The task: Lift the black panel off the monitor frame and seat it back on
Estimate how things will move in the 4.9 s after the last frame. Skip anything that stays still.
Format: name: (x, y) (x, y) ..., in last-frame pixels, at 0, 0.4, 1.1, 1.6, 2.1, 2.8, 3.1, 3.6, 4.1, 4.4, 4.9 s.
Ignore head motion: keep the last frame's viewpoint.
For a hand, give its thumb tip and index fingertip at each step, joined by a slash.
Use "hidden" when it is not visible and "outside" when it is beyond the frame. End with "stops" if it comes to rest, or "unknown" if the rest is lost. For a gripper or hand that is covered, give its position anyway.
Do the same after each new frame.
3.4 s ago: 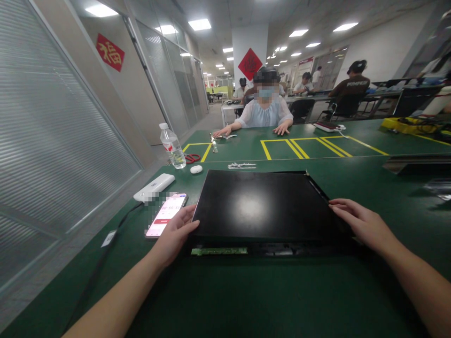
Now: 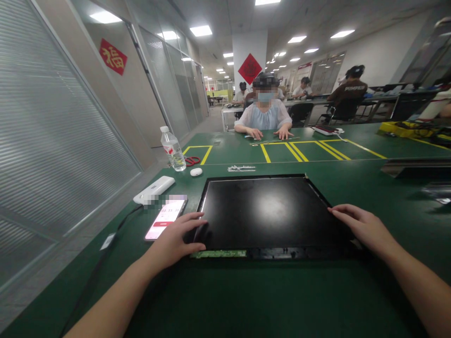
left hand: (203, 244)/(208, 223) (200, 246)/(209, 229) (197, 245)/(207, 236) (191, 245)/(203, 234) (190, 246)/(203, 239) (189, 244)/(199, 243) (190, 245)/(199, 245) (191, 234)/(199, 227) (195, 227)/(197, 222) (193, 226)/(200, 223) (193, 220)/(192, 209)
right hand: (331, 210)/(330, 213) (331, 211)/(330, 214) (330, 211)/(330, 215) (330, 212)/(331, 214) (331, 213)/(331, 215) (331, 213)/(331, 215) (331, 214)/(331, 215) (332, 213)/(330, 214) (336, 216)/(335, 214) stops

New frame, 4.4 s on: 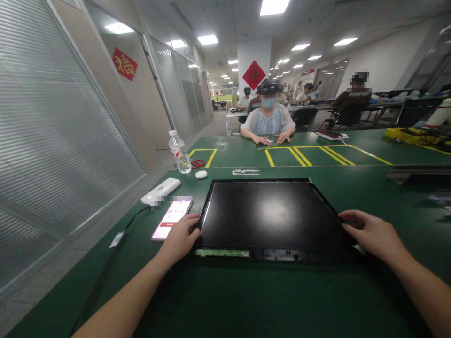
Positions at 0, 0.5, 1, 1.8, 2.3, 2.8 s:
left hand: (199, 227)/(205, 224) (199, 221)/(199, 210) (199, 219)/(199, 209) (207, 220)/(204, 209) (207, 217)/(210, 214) (212, 228)/(210, 216)

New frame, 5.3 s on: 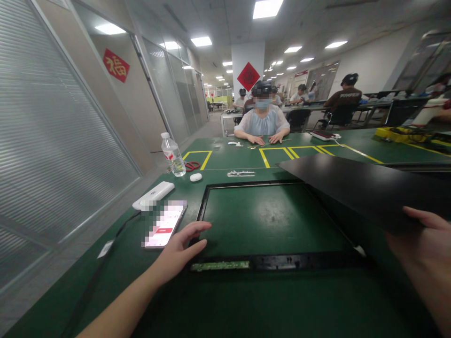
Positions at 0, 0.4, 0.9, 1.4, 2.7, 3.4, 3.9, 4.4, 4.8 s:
black flat panel: hidden (381, 191) hidden hidden (378, 197) (333, 186) (294, 213) (277, 218) (259, 215)
left hand: (205, 241)/(211, 227) (206, 242)/(212, 228) (207, 243)/(214, 231) (207, 245)/(214, 231) (208, 246)/(216, 233) (198, 226)/(201, 216) (190, 221)/(199, 212) (186, 225)/(193, 206) (183, 221)/(192, 203)

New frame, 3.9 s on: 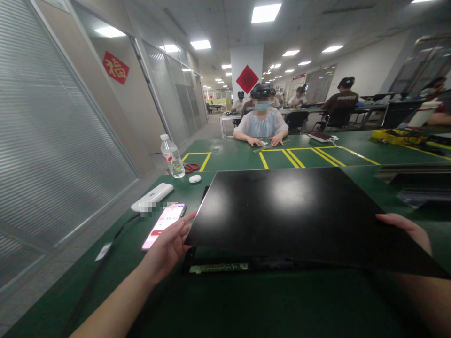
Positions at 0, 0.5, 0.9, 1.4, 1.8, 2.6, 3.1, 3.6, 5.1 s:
black flat panel: (292, 214) (276, 220) (258, 216) (250, 212) (250, 213) (252, 214) (255, 214) (258, 217) (262, 217)
left hand: (189, 223)/(198, 214) (185, 227)/(192, 207) (182, 222)/(191, 204) (186, 224)/(193, 205) (186, 224)/(192, 205) (188, 226)/(195, 208) (191, 229)/(196, 210) (197, 231)/(200, 211) (201, 230)/(201, 212)
right hand: (369, 219)/(381, 218) (342, 224)/(336, 216) (339, 220)/(329, 216) (342, 217)/(334, 209) (344, 215)/(335, 208) (340, 215)/(334, 208) (341, 212)/(332, 209) (342, 211)/(334, 210) (331, 217)/(330, 218)

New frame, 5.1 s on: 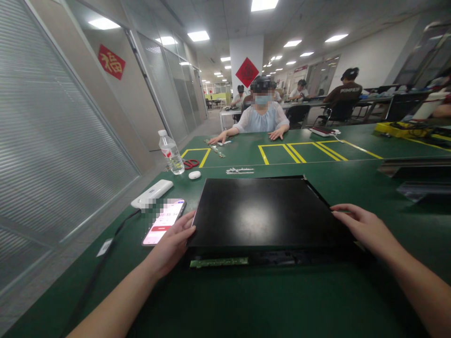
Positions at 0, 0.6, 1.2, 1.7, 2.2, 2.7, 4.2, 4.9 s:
left hand: (200, 225)/(200, 208) (199, 226)/(201, 208) (202, 227)/(204, 209) (200, 226)/(204, 209) (198, 230)/(200, 213) (203, 234)/(200, 218) (205, 238)/(204, 221) (205, 239)/(206, 224)

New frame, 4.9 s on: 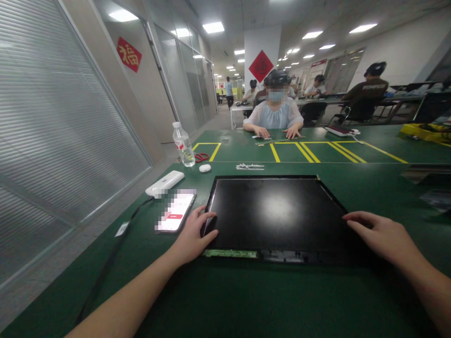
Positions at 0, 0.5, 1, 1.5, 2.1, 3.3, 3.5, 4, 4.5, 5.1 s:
left hand: (214, 230)/(215, 216) (213, 244)/(218, 235) (211, 243)/(222, 235) (213, 242)/(219, 233) (209, 227)/(207, 215) (207, 215)/(206, 202) (205, 214)/(206, 202) (214, 218)/(203, 203) (212, 217)/(215, 207) (213, 220)/(216, 205)
right hand: (347, 220)/(345, 222) (347, 220)/(344, 221) (348, 221)/(344, 222) (348, 221)/(344, 222) (353, 221)/(348, 218) (359, 219)/(354, 221) stops

